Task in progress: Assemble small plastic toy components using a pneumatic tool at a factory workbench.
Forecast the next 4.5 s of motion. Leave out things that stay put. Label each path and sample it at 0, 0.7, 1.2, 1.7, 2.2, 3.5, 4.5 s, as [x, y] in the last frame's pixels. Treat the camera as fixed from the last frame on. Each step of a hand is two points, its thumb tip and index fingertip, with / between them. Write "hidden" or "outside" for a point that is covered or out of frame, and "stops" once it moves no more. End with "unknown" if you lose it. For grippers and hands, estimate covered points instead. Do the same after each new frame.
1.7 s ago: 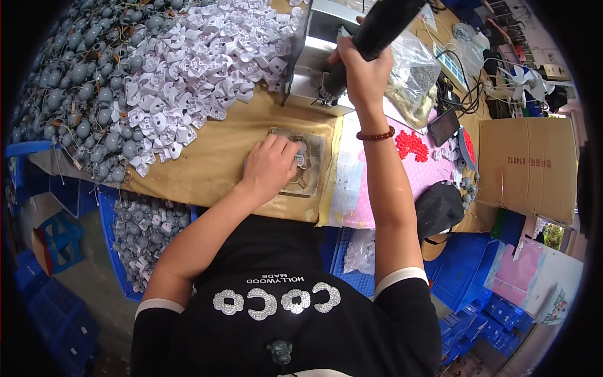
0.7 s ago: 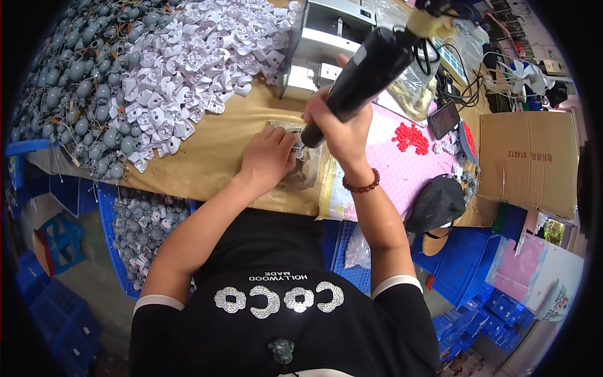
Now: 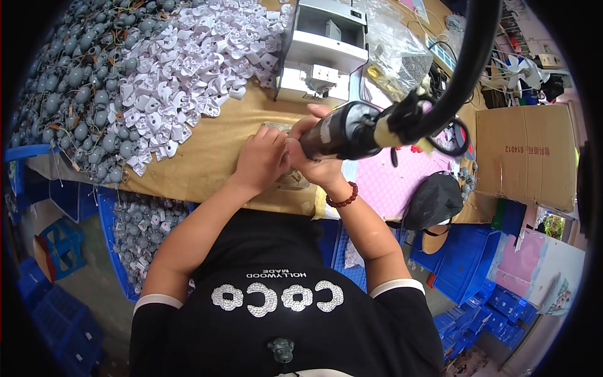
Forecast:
black electric screwdriver: [339, 134] [352, 99] stops
grey toy part with cord: [292, 142] [292, 142] [293, 145] [261, 155] hidden hidden hidden
small red plastic insert: hidden hidden hidden hidden hidden [359, 134] [287, 153]
left hand: [287, 155]/[287, 142] [284, 156]/[284, 137] [285, 158]/[288, 137] [249, 171]/[255, 155] [216, 96]/[226, 85] [281, 170]/[281, 152] [116, 66]/[111, 64]
right hand: [285, 146]/[303, 106] [304, 120]/[323, 84] [310, 130]/[311, 121] [296, 124]/[290, 126] [322, 167]/[320, 164] [358, 139]/[360, 134] [298, 159]/[296, 145]

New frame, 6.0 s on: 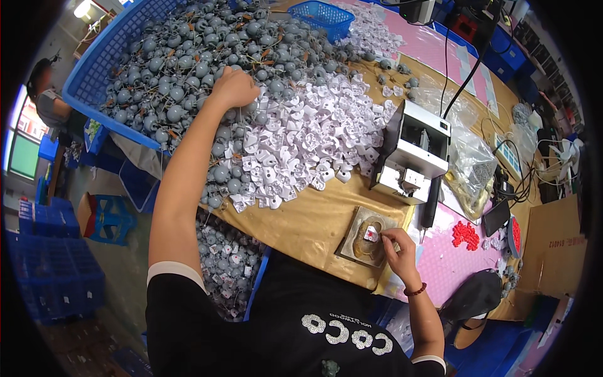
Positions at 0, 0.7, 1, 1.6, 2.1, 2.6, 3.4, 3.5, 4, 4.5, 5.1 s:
black electric screwdriver: [432, 200] [432, 200] [432, 200] [432, 200] [432, 200] [432, 200] [432, 200] [432, 200] [432, 200] [432, 200] [486, 182]
grey toy part with cord: hidden [392, 232] [390, 262] [351, 253] [375, 251] [397, 249] [404, 229] [399, 227] [378, 227] stops
left hand: [250, 94]/[248, 92] [384, 207]/[404, 213] [381, 236]/[395, 228] [351, 254]/[354, 246] [349, 246]/[357, 238] [355, 246]/[368, 233] [355, 244]/[367, 235] [355, 244]/[367, 235] [356, 245]/[365, 237] [366, 237]/[376, 225] [367, 238]/[375, 225]
right hand: [385, 240]/[384, 235] [419, 216]/[429, 191] [392, 239]/[387, 220] [375, 247]/[372, 238] [371, 251]/[371, 243] [405, 248]/[404, 234] [400, 230]/[399, 217] [398, 231]/[396, 217] [368, 232]/[381, 226] [423, 202]/[434, 192] [441, 174]/[473, 150]

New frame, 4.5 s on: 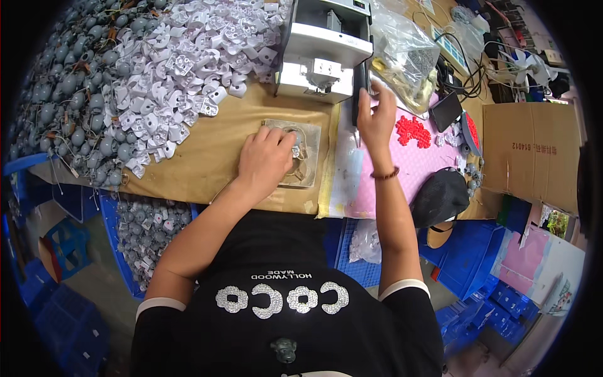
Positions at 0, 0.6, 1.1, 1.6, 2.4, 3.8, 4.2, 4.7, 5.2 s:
black electric screwdriver: [360, 90] [438, 57] [368, 65] [363, 110] [377, 98] [359, 88] stops
white plastic toy shell: hidden hidden hidden hidden hidden [219, 97] [239, 132] [250, 136] [292, 150]
small red plastic insert: hidden hidden hidden hidden hidden hidden hidden [401, 138] [314, 149]
left hand: [288, 155]/[294, 138] [289, 156]/[293, 137] [290, 156]/[293, 138] [286, 154]/[290, 140] [286, 153]/[288, 135] [217, 121]/[220, 111] [220, 137]/[230, 127] [250, 147]/[253, 132] [285, 160]/[289, 152]
right hand: [351, 99]/[363, 85] [363, 50]/[408, 20] [317, 85]/[345, 44] [300, 129]/[330, 81] [321, 112]/[341, 80] [367, 161]/[366, 156] [401, 146]/[401, 143] [400, 140]/[401, 137] [320, 152]/[323, 146]

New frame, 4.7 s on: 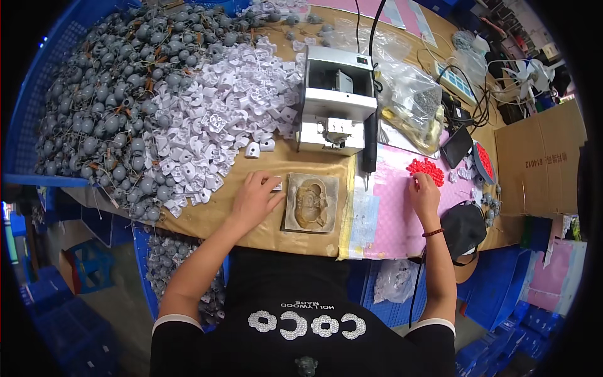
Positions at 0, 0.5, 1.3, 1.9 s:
white plastic toy shell: [276, 186] [314, 199] stops
small red plastic insert: [415, 179] [333, 197] [323, 199] [316, 200]
left hand: [277, 196]/[279, 182] [307, 208]/[311, 201] [171, 114]/[170, 106] [136, 98]/[136, 77]
right hand: [414, 181]/[415, 178] [338, 200]/[340, 195] [321, 207]/[316, 198] [350, 190]/[346, 186]

